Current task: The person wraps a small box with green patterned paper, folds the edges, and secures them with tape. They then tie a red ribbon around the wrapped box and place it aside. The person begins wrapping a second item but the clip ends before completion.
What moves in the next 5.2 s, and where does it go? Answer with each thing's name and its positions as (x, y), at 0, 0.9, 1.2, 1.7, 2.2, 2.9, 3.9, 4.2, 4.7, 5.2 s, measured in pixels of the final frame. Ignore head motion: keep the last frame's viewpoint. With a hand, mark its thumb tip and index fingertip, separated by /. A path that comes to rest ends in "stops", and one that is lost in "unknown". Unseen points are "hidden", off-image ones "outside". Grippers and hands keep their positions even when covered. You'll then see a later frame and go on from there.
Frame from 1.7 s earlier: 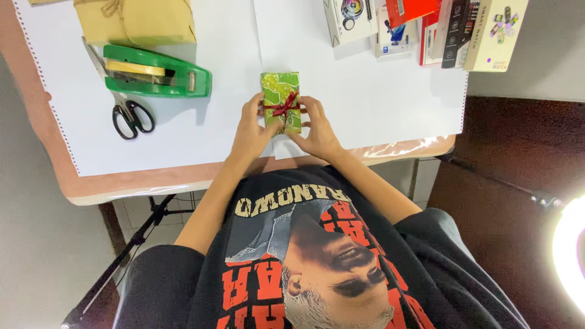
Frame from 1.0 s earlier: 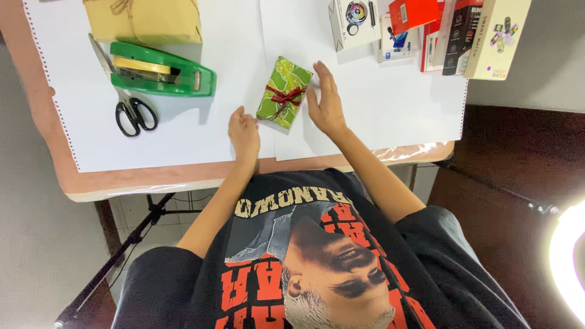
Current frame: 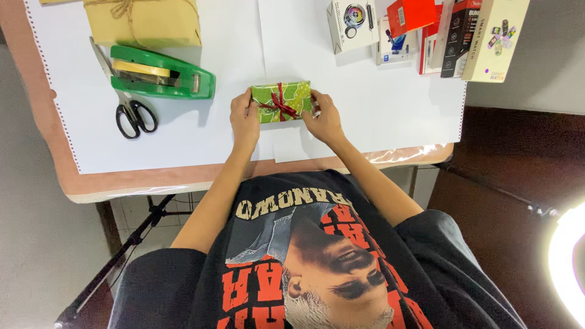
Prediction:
small green gift with red ribbon: (282, 101) (280, 103) (282, 101) (283, 97) (299, 103) (279, 60) (245, 16) (237, 6) (239, 11) (239, 11)
left hand: (253, 102)/(250, 87) (252, 100)/(253, 91) (253, 99)/(254, 89) (257, 95)/(252, 83) (280, 103)/(274, 90) (268, 57)/(259, 51) (247, 24)/outside outside outside outside
right hand: (303, 112)/(310, 88) (303, 112)/(309, 87) (303, 111)/(310, 86) (308, 103)/(314, 87) (311, 79)/(307, 75) (289, 89)/(302, 53) (246, 33)/outside outside outside outside

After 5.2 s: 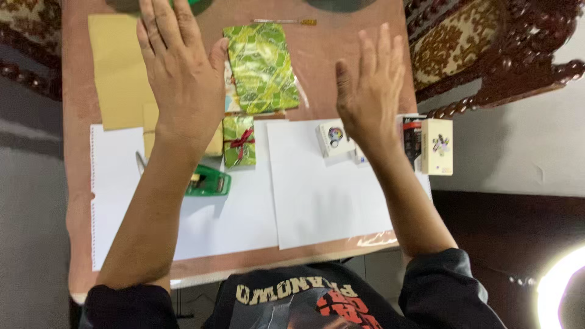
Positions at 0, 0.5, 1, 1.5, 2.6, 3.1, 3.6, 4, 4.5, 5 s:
green patterned wrapping paper sheet: (261, 69) (261, 69) (263, 55) (287, 66) (298, 206) (287, 220) (286, 222) (285, 222) (284, 222) (286, 232)
left hand: (226, 45)/outside (236, 17)/outside (252, 64)/(230, 55) (295, 88)/(265, 55) (283, 219)/(288, 211) (252, 227)/(251, 229) (252, 250)/(238, 239) (246, 259)/(240, 251) (241, 259)/(236, 259) (263, 243)/(255, 225)
right hand: (339, 65)/(365, 32) (308, 50)/(326, 31) (297, 75)/(310, 66) (322, 51)/(327, 36) (326, 212)/(338, 203) (328, 216)/(330, 220) (326, 219)/(333, 225) (327, 219)/(331, 224) (325, 218)/(334, 219) (325, 226)/(334, 215)

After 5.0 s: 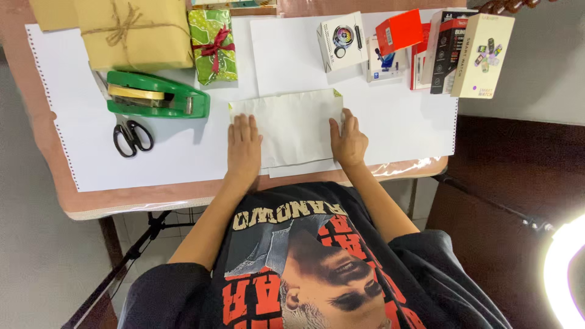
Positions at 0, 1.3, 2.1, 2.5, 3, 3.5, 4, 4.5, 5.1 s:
white box with colorful round picture: (343, 41) (343, 41) (343, 41) (340, 41) (340, 39) (299, 99) (286, 129) stops
left hand: (259, 138)/(249, 116) (260, 138)/(226, 108) (279, 116)/(246, 88) (331, 48)/(319, 38) (337, 31)/(331, 28) (279, 107)/(271, 100) (274, 146)/(262, 136) (249, 138)/(232, 126) (269, 131)/(264, 132)
right hand: (331, 121)/(344, 109) (330, 139)/(340, 104) (353, 96)/(371, 72) (339, 49)/(389, 24) (351, 41)/(374, 27) (321, 78)/(313, 72) (284, 140)/(290, 106) (288, 155)/(288, 109) (288, 153)/(285, 107)

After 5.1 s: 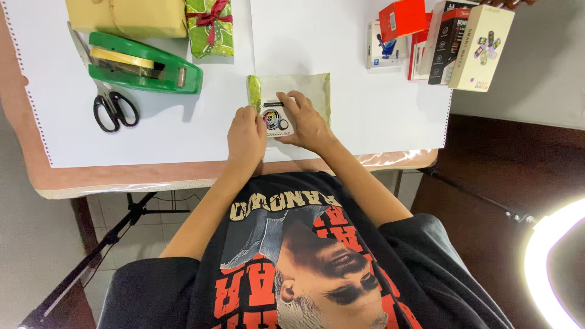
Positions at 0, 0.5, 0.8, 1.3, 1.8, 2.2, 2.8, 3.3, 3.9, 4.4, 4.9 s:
green patterned wrapping paper sheet: (287, 110) (288, 110) (283, 112) (275, 106) (273, 110) (286, 110) (286, 110) (287, 111) (287, 112) (287, 112) (291, 110)
left hand: (261, 117)/(256, 117) (262, 117)/(251, 112) (266, 120)/(252, 112) (268, 127)/(257, 109) (272, 130)/(265, 116) (247, 125)/(230, 103) (242, 113)/(240, 126) (241, 112)/(238, 125) (239, 113)/(236, 124) (242, 114)/(238, 124) (252, 116)/(250, 122)
right hand: (279, 141)/(279, 92) (315, 116)/(343, 90) (312, 115)/(313, 113) (274, 130)/(278, 121) (288, 125)/(292, 116) (285, 145)/(274, 108) (267, 126)/(292, 84) (274, 146)/(285, 89) stops

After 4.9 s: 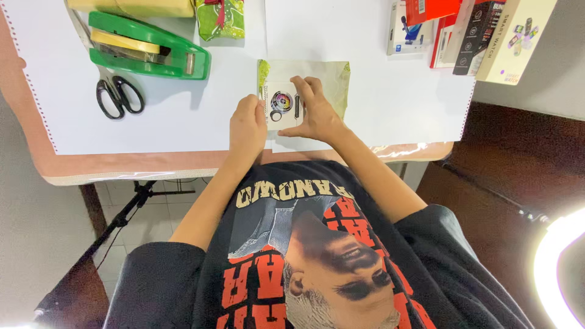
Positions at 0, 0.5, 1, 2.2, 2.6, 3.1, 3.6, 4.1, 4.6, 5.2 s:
left hand: (261, 103)/(258, 109) (275, 113)/(272, 109) (273, 132)/(275, 115) (266, 142)/(266, 127) (270, 135)/(263, 118) (267, 112)/(251, 88) (270, 114)/(255, 88) (271, 113)/(259, 86) (264, 107)/(267, 87) (265, 106)/(269, 86)
right hand: (282, 136)/(294, 78) (282, 136)/(295, 79) (280, 136)/(296, 78) (268, 91)/(282, 88) (269, 92)/(283, 89) (286, 96)/(303, 85) (290, 102)/(298, 110) (290, 102)/(294, 104) (289, 100)/(294, 103) (331, 100)/(337, 104)

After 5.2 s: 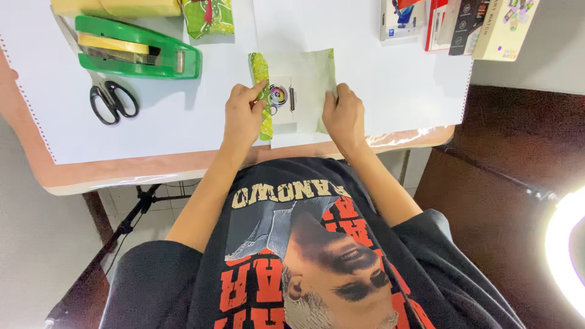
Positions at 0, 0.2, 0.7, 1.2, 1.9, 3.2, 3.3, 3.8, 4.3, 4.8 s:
green patterned wrapping paper sheet: (293, 94) (283, 97) (281, 96) (280, 96) (277, 95) (287, 93) (285, 93) (287, 93) stops
left hand: (262, 102)/(265, 81) (264, 102)/(266, 81) (263, 104)/(267, 90) (269, 99)/(265, 90) (263, 83)/(258, 85) (233, 104)/(223, 83) (233, 104)/(223, 82) (235, 104)/(225, 83) (241, 96)/(235, 105) (243, 94)/(238, 104)
right hand: (329, 93)/(336, 96) (314, 97)/(314, 95) (275, 108)/(284, 101) (279, 112)/(282, 95) (268, 122)/(284, 88) (289, 127)/(283, 72) (290, 127)/(283, 72) (291, 129)/(282, 74) stops

